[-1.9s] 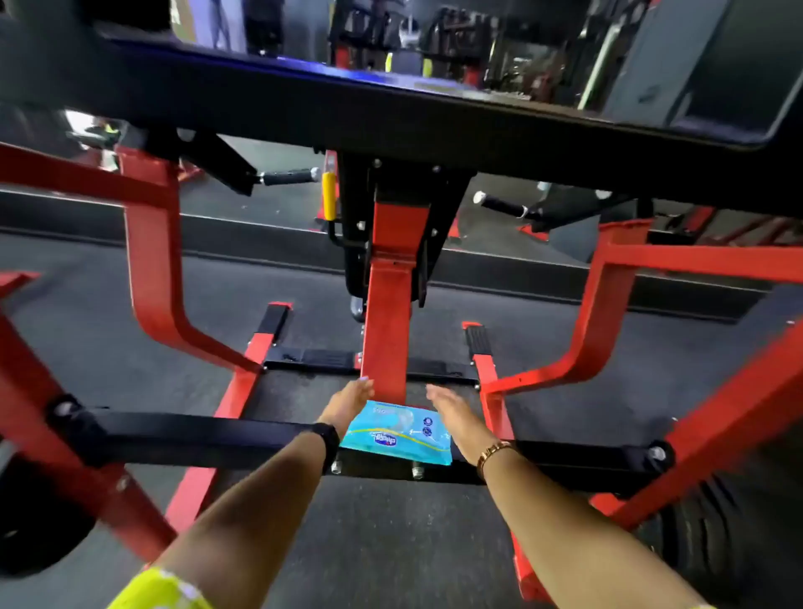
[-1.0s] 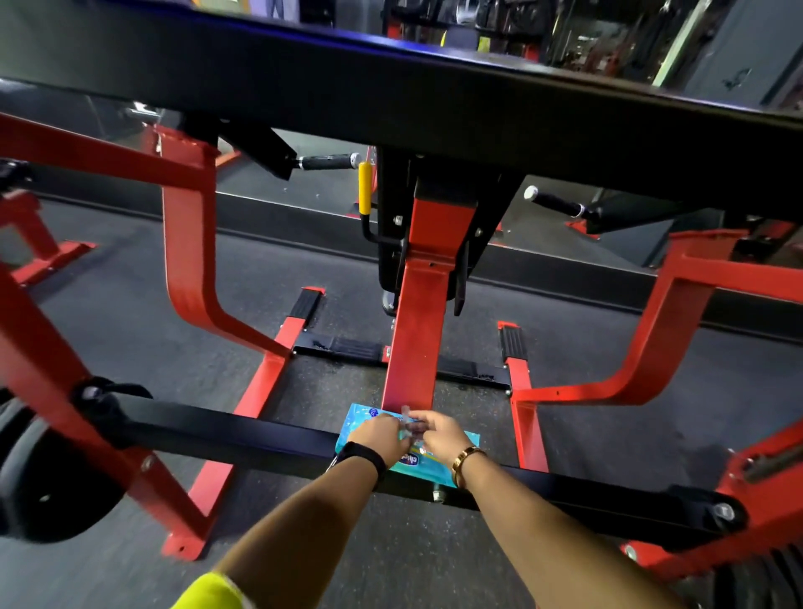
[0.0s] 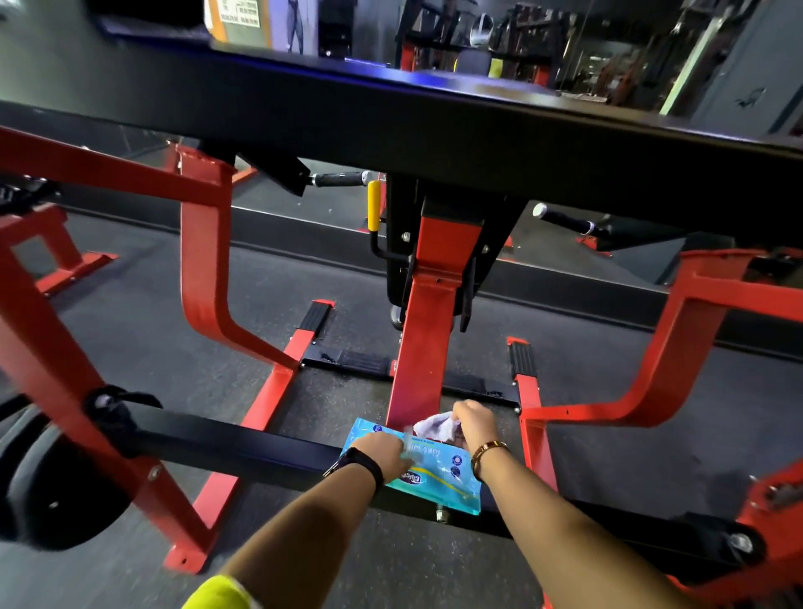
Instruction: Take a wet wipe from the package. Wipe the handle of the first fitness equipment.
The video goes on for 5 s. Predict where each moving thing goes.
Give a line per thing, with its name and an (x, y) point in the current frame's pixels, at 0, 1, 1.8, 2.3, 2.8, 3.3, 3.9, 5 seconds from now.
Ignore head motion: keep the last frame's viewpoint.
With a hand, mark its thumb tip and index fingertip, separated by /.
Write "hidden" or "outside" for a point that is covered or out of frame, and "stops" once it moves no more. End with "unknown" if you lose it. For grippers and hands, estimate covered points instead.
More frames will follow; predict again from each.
blue wet wipe package: (414, 466) (375, 454) stops
white wet wipe: (438, 428) (348, 448) outside hidden hidden outside outside outside
left hand: (411, 455)/(395, 451) (331, 430)/(338, 430) outside unknown
right hand: (451, 413)/(453, 420) (349, 443)/(351, 439) outside unknown

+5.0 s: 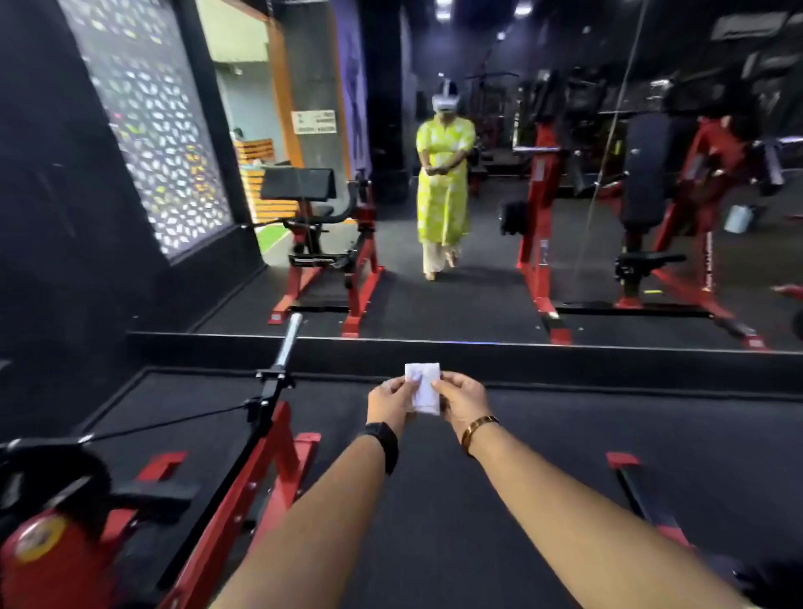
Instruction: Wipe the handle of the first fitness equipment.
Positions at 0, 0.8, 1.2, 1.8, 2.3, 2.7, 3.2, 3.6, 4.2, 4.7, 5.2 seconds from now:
white wet wipe: (423, 387) (521, 271) (568, 252) (669, 239) (789, 242) outside outside outside outside outside outside
left hand: (422, 378)/(422, 387) (518, 269)/(519, 267) (571, 244)/(571, 249) (661, 235)/(668, 231) (778, 239)/(793, 235) outside outside outside outside outside outside
right hand: (431, 387)/(429, 380) (530, 264)/(531, 257) (577, 247)/(576, 243) (680, 248)/(683, 235) (794, 245)/outside outside outside outside outside outside outside

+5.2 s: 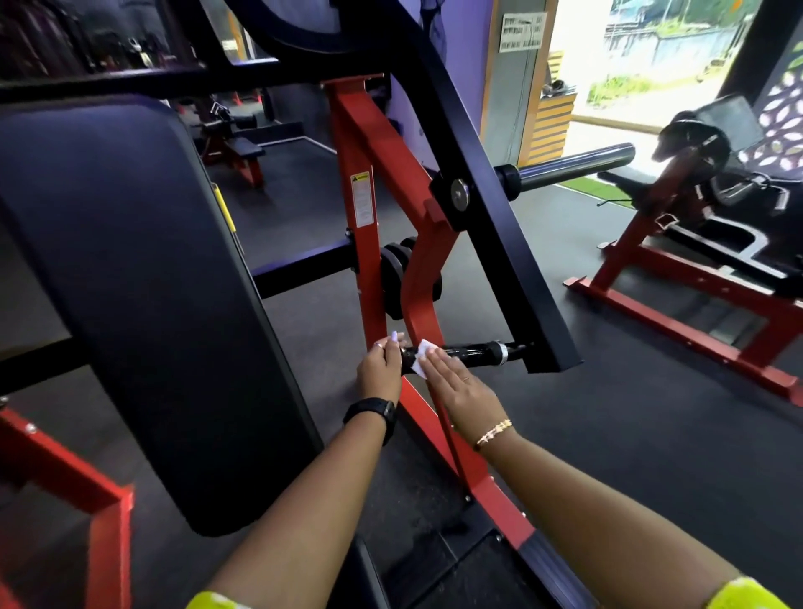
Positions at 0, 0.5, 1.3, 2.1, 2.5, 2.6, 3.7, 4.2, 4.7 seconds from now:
white wet wipe: (424, 358) (422, 345) (408, 350) (487, 348) (448, 341) (484, 338) (435, 342) (506, 343) (486, 363)
left hand: (392, 336)/(399, 337) (390, 338)/(404, 337) (390, 338)/(400, 340) (419, 386)/(412, 350) (415, 403)/(418, 345) stops
right hand: (454, 386)/(427, 357) (448, 385)/(423, 355) (420, 362)/(406, 336) (507, 374)/(493, 333) (477, 392)/(449, 346) (509, 379)/(486, 332) (445, 344)/(436, 326) (524, 358)/(514, 329) (468, 370)/(465, 368)

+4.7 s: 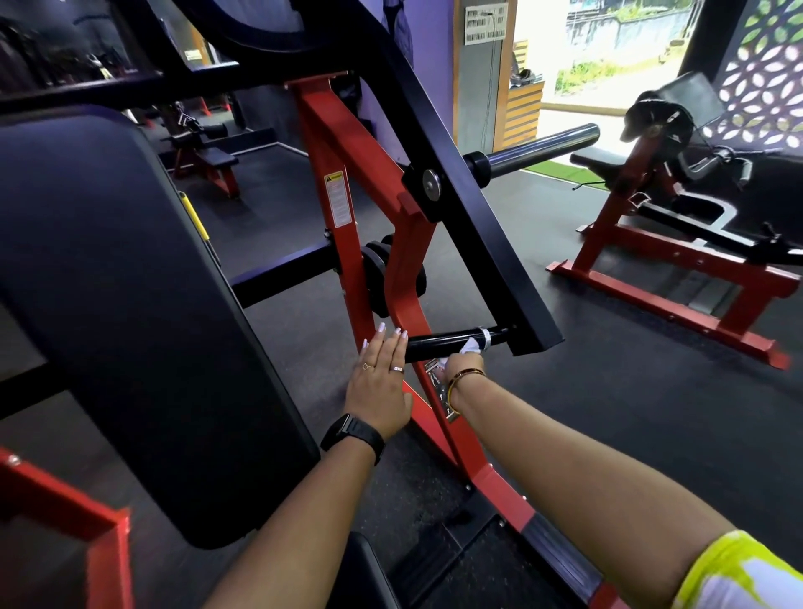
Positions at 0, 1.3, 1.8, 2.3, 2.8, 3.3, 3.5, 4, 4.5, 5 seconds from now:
white wet wipe: (469, 348) (422, 334) (396, 318) hidden hidden hidden (362, 347) (367, 359) (415, 340) (456, 324)
left hand: (401, 390)/(400, 334) (396, 360)/(392, 313) (399, 348)/(389, 313) (344, 357)/(364, 336) (313, 351)/(344, 342) (309, 359)/(356, 342) (304, 358)/(348, 348) (317, 351)/(359, 341) (388, 365)/(370, 330) (415, 369)/(400, 337)
right hand: (452, 356)/(448, 355) (441, 343)/(421, 320) (402, 333)/(390, 330) (422, 326)/(408, 324) (359, 365)/(353, 363) (406, 340)/(371, 324) (372, 340)/(353, 333) (394, 377)/(380, 378) (393, 342)/(375, 329) (488, 370)/(460, 338)

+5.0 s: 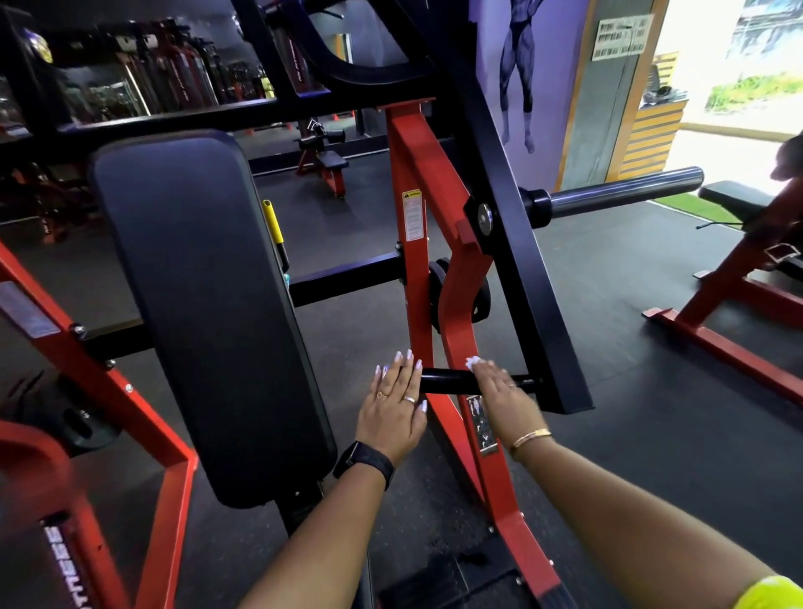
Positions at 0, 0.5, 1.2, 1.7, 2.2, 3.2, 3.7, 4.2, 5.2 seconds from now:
white wet wipe: (474, 364) (409, 377) (471, 360) hidden hidden hidden hidden hidden outside
left hand: (417, 401)/(412, 365) (390, 408)/(385, 350) (415, 425)/(422, 364) (406, 435)/(403, 369) (414, 419)/(408, 364) (8, 562)/(3, 567) outside outside outside
right hand: (498, 420)/(475, 379) (435, 419)/(413, 397) (470, 380)/(463, 348) (504, 376)/(485, 374) (449, 373)/(438, 367) (65, 543)/(35, 559) outside outside outside

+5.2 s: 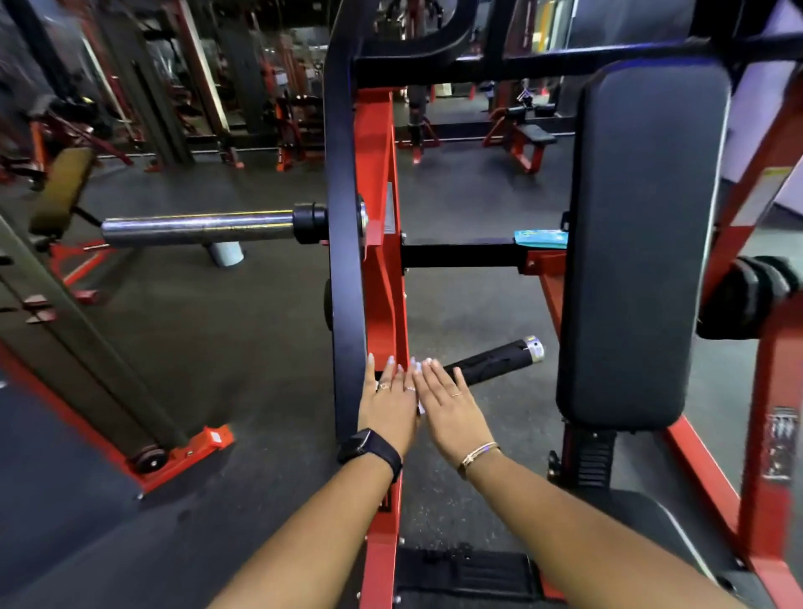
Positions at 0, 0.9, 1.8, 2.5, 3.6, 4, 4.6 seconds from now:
white wet wipe: (418, 374) (471, 348) (434, 387) (500, 335) (506, 362) (507, 371) (466, 344)
left hand: (420, 397)/(412, 352) (425, 397)/(410, 356) (421, 401)/(413, 354) (463, 421)/(461, 362) (466, 416)/(463, 355) (459, 428)/(462, 362) (433, 410)/(416, 369)
right hand: (432, 411)/(424, 376) (506, 382)/(477, 346) (468, 411)/(443, 365) (517, 363)/(506, 338) (540, 330)/(525, 344) (519, 366)/(506, 371) (467, 368)/(483, 334)

